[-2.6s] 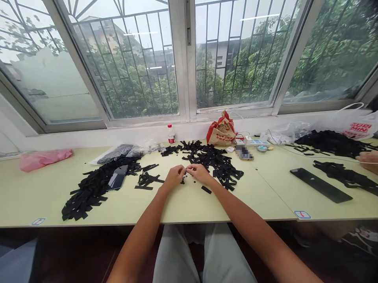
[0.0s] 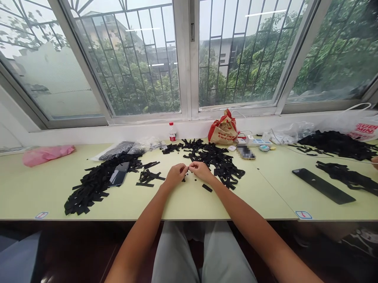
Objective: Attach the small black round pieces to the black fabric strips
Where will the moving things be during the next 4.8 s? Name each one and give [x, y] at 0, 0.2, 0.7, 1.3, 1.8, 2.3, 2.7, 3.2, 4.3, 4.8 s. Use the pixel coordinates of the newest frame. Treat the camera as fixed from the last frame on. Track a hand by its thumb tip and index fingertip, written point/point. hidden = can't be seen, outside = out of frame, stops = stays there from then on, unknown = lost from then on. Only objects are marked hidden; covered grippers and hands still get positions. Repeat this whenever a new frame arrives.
black fabric strip: [188, 169] [179, 167] hidden hidden hidden hidden hidden hidden hidden hidden
black fabric strip: hidden hidden hidden [164, 164] [179, 164] [184, 167] [196, 162] [195, 162] [189, 168] [189, 169]
left hand: [188, 168]/[186, 173] [182, 165]/[182, 167] [170, 166]/[164, 162] [172, 166]/[175, 159] [177, 162]/[177, 158] [183, 163]/[182, 159] [186, 170]/[186, 172] [185, 172]/[186, 172] [186, 167]/[185, 167] [186, 167]/[186, 169]
right hand: [190, 168]/[190, 170] [192, 164]/[191, 165] [198, 161]/[196, 161] [199, 159]/[202, 152] [192, 163]/[190, 160] [189, 167]/[190, 169] [200, 157]/[199, 161] [195, 159]/[194, 157] [189, 165]/[187, 165] [188, 166]/[188, 167]

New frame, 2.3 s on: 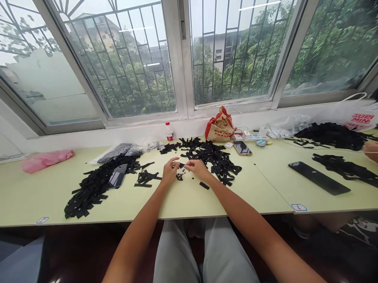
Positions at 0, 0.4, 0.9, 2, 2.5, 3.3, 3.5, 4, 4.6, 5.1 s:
black fabric strip: [181, 166] [192, 161] [191, 161] [186, 167] [186, 168] [186, 170] stops
left hand: [180, 162]/[179, 158] [183, 169]/[183, 171] [183, 171]/[183, 171] [183, 166]/[182, 167] [183, 166]/[183, 168] [185, 167]/[184, 167] [185, 166]/[185, 167] [185, 166]/[185, 169] [185, 171]/[185, 168] [185, 167]/[185, 169]
right hand: [185, 166]/[186, 168] [196, 155]/[196, 160] [191, 158]/[190, 156] [185, 164]/[184, 164] [185, 165]/[184, 166] [183, 167]/[183, 167] [183, 167]/[183, 168] [184, 168]/[183, 168] [186, 167]/[185, 169] [185, 168]/[185, 170]

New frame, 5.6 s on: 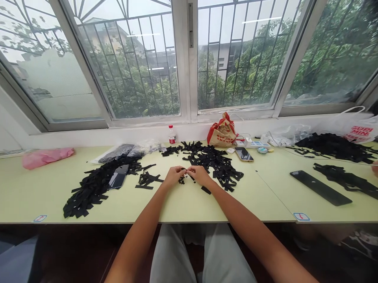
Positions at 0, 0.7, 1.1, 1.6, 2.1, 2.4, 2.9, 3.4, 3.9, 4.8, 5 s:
black fabric strip: [190, 176] [190, 176] [189, 174] [189, 173] [189, 171] [190, 170] [188, 170] [190, 167] [193, 165] stops
left hand: [187, 170]/[187, 173] [188, 171]/[187, 174] [188, 170]/[187, 173] [188, 169]/[186, 173] [188, 169]/[187, 172] [188, 170]/[188, 174] [188, 172]/[188, 175] [185, 167]/[185, 166] [183, 174]/[186, 174] [188, 182]/[188, 175] [189, 179]/[188, 176]
right hand: [188, 172]/[187, 174] [188, 173]/[188, 176] [189, 173]/[188, 175] [188, 171]/[188, 173] [189, 168]/[189, 172] [190, 167]/[189, 169] [189, 169]/[187, 169] [191, 166]/[191, 166] [195, 164]/[195, 164] stops

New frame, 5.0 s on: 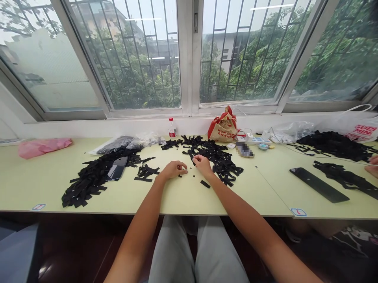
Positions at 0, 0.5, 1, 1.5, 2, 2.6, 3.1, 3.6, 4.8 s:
left hand: [188, 172]/[187, 170] [187, 169]/[187, 170] [186, 169]/[186, 169] [184, 167]/[184, 169] [183, 166]/[184, 167] [184, 167]/[185, 167] [185, 166]/[186, 167] [184, 165]/[185, 167] [187, 164]/[187, 166]
right hand: [194, 159]/[193, 160] [192, 161]/[191, 162] [192, 162]/[190, 163] [191, 164]/[188, 164] stops

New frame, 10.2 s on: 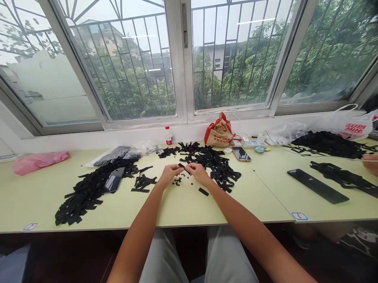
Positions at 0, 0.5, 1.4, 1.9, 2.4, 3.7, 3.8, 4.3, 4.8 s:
left hand: [184, 169]/[183, 172] [184, 170]/[182, 173] [184, 170]/[183, 172] [184, 170]/[183, 173] [184, 170]/[182, 174] [156, 172]/[157, 171] [156, 173]/[158, 172] [153, 172]/[153, 171] unknown
right hand: [186, 167]/[185, 170] [186, 168]/[185, 171] [186, 169]/[185, 172] [185, 170]/[184, 172] [186, 170]/[186, 174] [197, 159]/[199, 161] [198, 159]/[200, 160] [197, 161]/[199, 158] [195, 162]/[196, 159]

